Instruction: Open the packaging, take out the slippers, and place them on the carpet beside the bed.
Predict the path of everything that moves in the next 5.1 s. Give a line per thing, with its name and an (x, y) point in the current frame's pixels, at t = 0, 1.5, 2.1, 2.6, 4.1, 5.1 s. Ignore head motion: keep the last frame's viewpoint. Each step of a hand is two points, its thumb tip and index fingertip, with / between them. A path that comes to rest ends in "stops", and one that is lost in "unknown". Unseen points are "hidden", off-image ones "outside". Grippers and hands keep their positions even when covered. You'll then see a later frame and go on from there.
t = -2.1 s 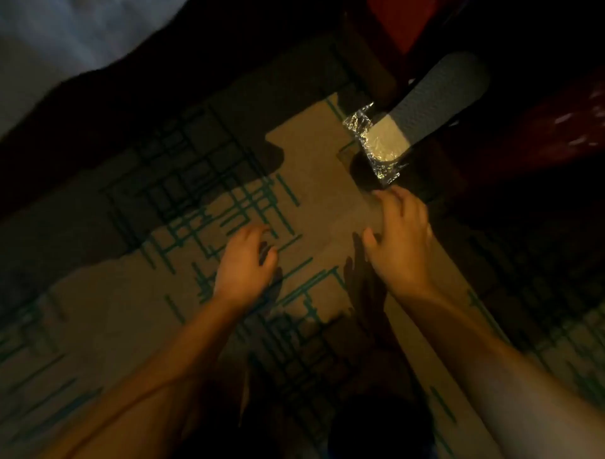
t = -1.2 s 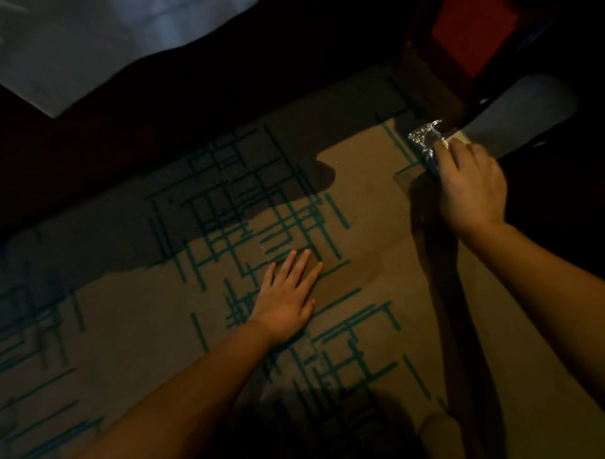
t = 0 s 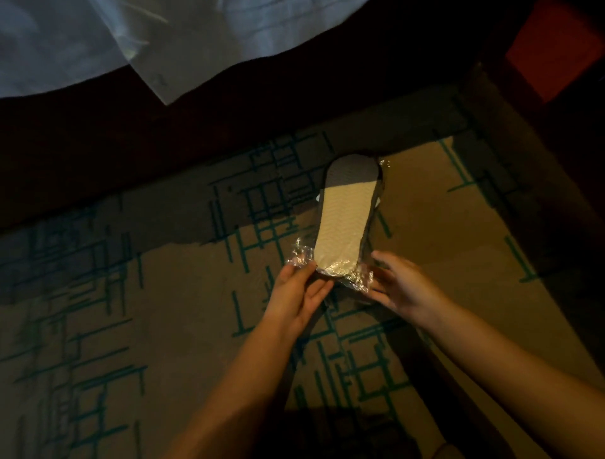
white slipper with grey trim: (347, 216) (377, 214) (312, 231) (303, 239) (329, 270) (328, 267)
clear plastic wrapper: (342, 231) (369, 235) (328, 250) (318, 250) (382, 274) (482, 209)
left hand: (315, 261)/(316, 253) (306, 319)/(307, 287) (325, 266)/(327, 259) (328, 269)/(328, 259) (330, 276)/(330, 263) (326, 292)/(333, 291)
right hand: (368, 256)/(367, 256) (390, 257)/(392, 255) (392, 254)/(393, 248) (361, 272)/(366, 260) (415, 261)/(411, 243) (393, 272)/(392, 242)

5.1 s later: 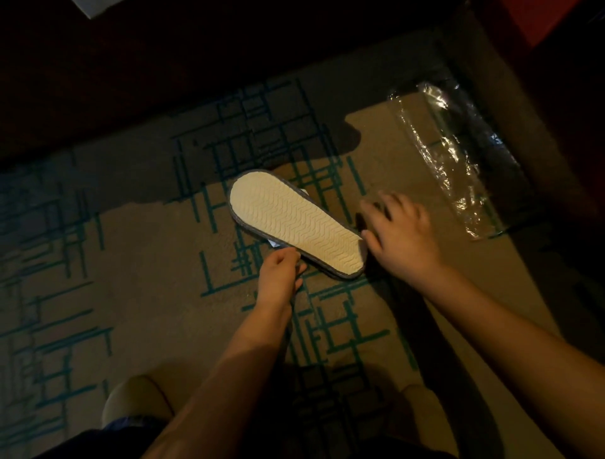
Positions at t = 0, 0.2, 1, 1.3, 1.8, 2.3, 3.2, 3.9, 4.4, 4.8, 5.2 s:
white slipper with grey trim: (297, 223) (294, 221) (310, 213) (341, 203) (319, 211) (355, 272) (333, 227) (297, 218) (297, 216) (298, 213) (307, 183)
white slipper with grey trim: hidden hidden (296, 218) (283, 231) (276, 209) (367, 215) (379, 245) (376, 204) (372, 202) (365, 195) (360, 161)
left hand: (296, 250)/(304, 250) (301, 252)/(308, 246) (308, 248)/(313, 245) (277, 255)/(287, 252) (310, 252)/(303, 240) (308, 277)/(324, 255) (306, 272)/(306, 253) (279, 257)/(270, 244) (307, 288)/(297, 239) (315, 285)/(306, 242) (327, 249)/(315, 211)
right hand: (364, 229)/(364, 199) (336, 247)/(339, 213) (318, 262)/(316, 242) (369, 224)/(365, 211) (347, 246)/(347, 228) (338, 260)/(313, 226) (356, 208)/(365, 206) (391, 211)/(402, 181) (372, 279)/(364, 242) (380, 272)/(362, 233) (371, 233)/(355, 199)

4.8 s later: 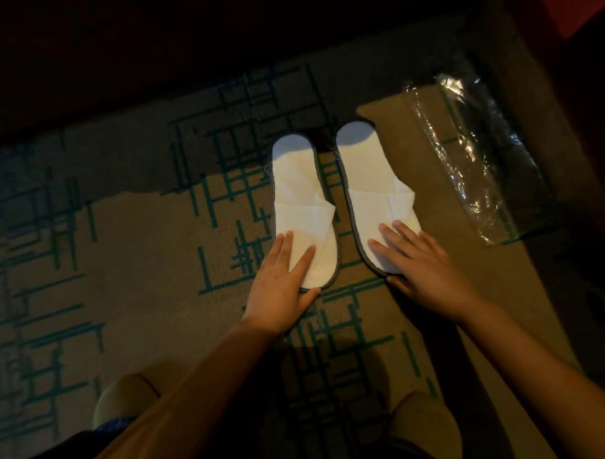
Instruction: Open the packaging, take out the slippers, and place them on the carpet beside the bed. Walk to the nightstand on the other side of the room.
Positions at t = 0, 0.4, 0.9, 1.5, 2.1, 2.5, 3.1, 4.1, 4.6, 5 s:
white slipper with grey trim: (303, 210) (313, 180) (307, 143) (306, 139) (305, 136) (301, 131) stops
white slipper with grey trim: (376, 195) (372, 159) (366, 123) (365, 116) (362, 113) (356, 101) stops
left hand: (319, 287)/(310, 241) (332, 249)/(321, 208) (332, 207)/(317, 169) (327, 208)/(322, 180) (327, 205)/(321, 177) (323, 212)/(314, 179) unknown
right hand: (386, 275)/(370, 234) (379, 234)/(364, 198) (378, 194)/(360, 160) (380, 183)/(366, 155) (380, 181)/(365, 152) (371, 187)/(367, 167) unknown

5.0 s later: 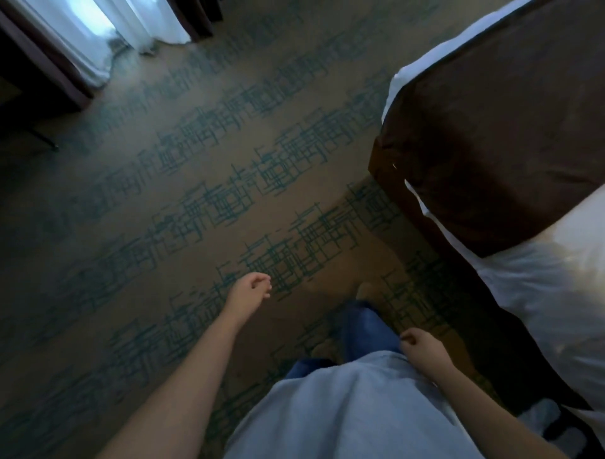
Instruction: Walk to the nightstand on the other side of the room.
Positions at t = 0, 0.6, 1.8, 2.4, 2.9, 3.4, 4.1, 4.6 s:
left hand: (263, 282)/(270, 282) (259, 182)/(263, 182) outside outside outside outside outside outside
right hand: (403, 344)/(400, 341) (345, 128)/(341, 132) outside outside outside outside outside outside

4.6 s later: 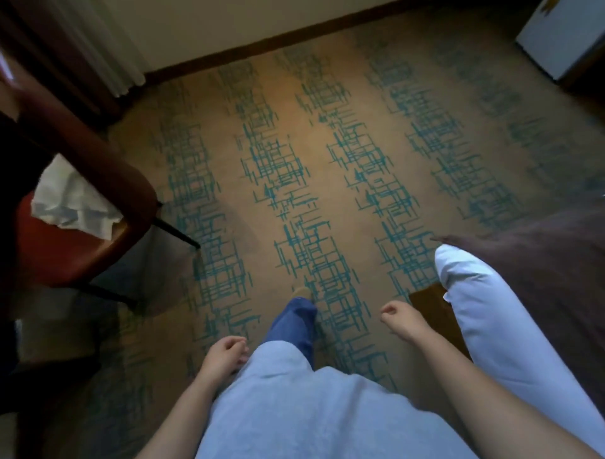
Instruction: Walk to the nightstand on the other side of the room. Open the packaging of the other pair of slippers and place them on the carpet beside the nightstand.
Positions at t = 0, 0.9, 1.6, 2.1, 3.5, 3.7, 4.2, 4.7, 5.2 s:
left hand: (241, 344)/(247, 344) (347, 124)/(347, 132) (459, 42)/(459, 47) (554, 27)/(553, 34) outside outside (582, 143)/(590, 137) stops
right hand: (381, 315)/(379, 315) (447, 169)/(445, 167) (536, 114)/(528, 122) outside outside outside outside outside outside

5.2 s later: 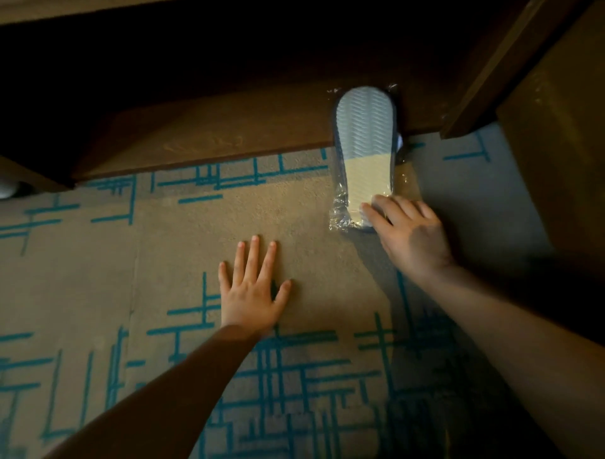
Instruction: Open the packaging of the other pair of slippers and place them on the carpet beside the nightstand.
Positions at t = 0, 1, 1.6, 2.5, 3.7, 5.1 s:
stacked pair of white slippers: (367, 156) (346, 278) (340, 286) (321, 264) (301, 296) (322, 291)
clear plastic wrapper: (365, 165) (346, 288) (341, 296) (323, 274) (302, 289) (149, 245)
left hand: (288, 280)/(269, 239) (322, 342)/(323, 339) (331, 356)/(334, 356) (330, 333)/(327, 333) (284, 310)/(287, 306) (222, 318)/(208, 277)
right hand: (389, 231)/(370, 205) (361, 379)/(354, 322) (386, 357)/(382, 342) (392, 390)/(393, 355) (365, 357)/(363, 332) (387, 349)/(394, 321)

